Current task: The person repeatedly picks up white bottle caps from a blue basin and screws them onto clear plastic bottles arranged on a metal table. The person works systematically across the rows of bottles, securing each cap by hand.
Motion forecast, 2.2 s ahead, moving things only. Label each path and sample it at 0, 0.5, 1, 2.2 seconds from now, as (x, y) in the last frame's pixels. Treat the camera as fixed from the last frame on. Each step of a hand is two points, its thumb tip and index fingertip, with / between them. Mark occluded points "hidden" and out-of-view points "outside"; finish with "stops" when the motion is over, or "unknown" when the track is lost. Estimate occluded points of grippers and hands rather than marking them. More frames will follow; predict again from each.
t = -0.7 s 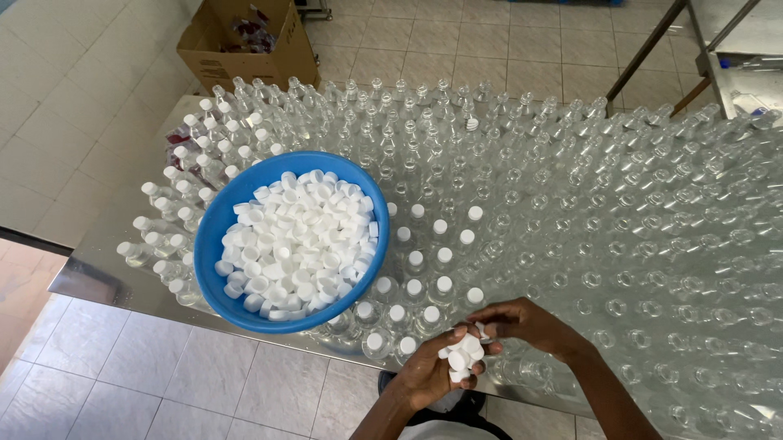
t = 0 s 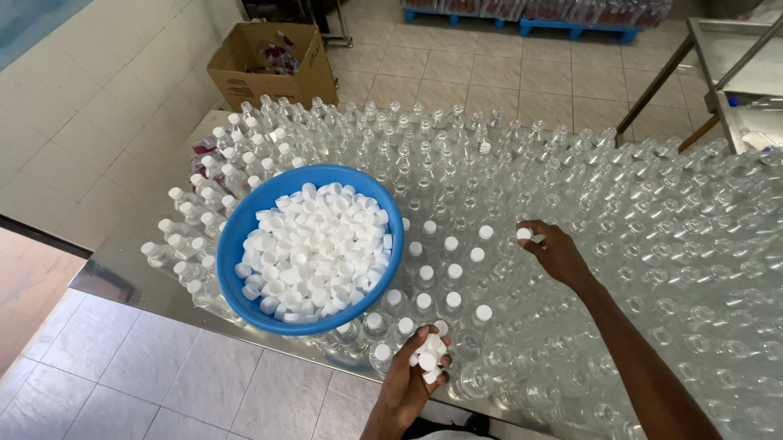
handful of white bottle caps: (429, 357) (423, 354) (446, 337) (434, 334)
left hand: (426, 330)/(434, 332) (418, 329)/(426, 330) (443, 309)/(452, 313) (426, 305)/(436, 309)
right hand: (522, 240)/(519, 225) (511, 237)/(505, 232) (509, 237)/(506, 233) (472, 314)/(469, 297)

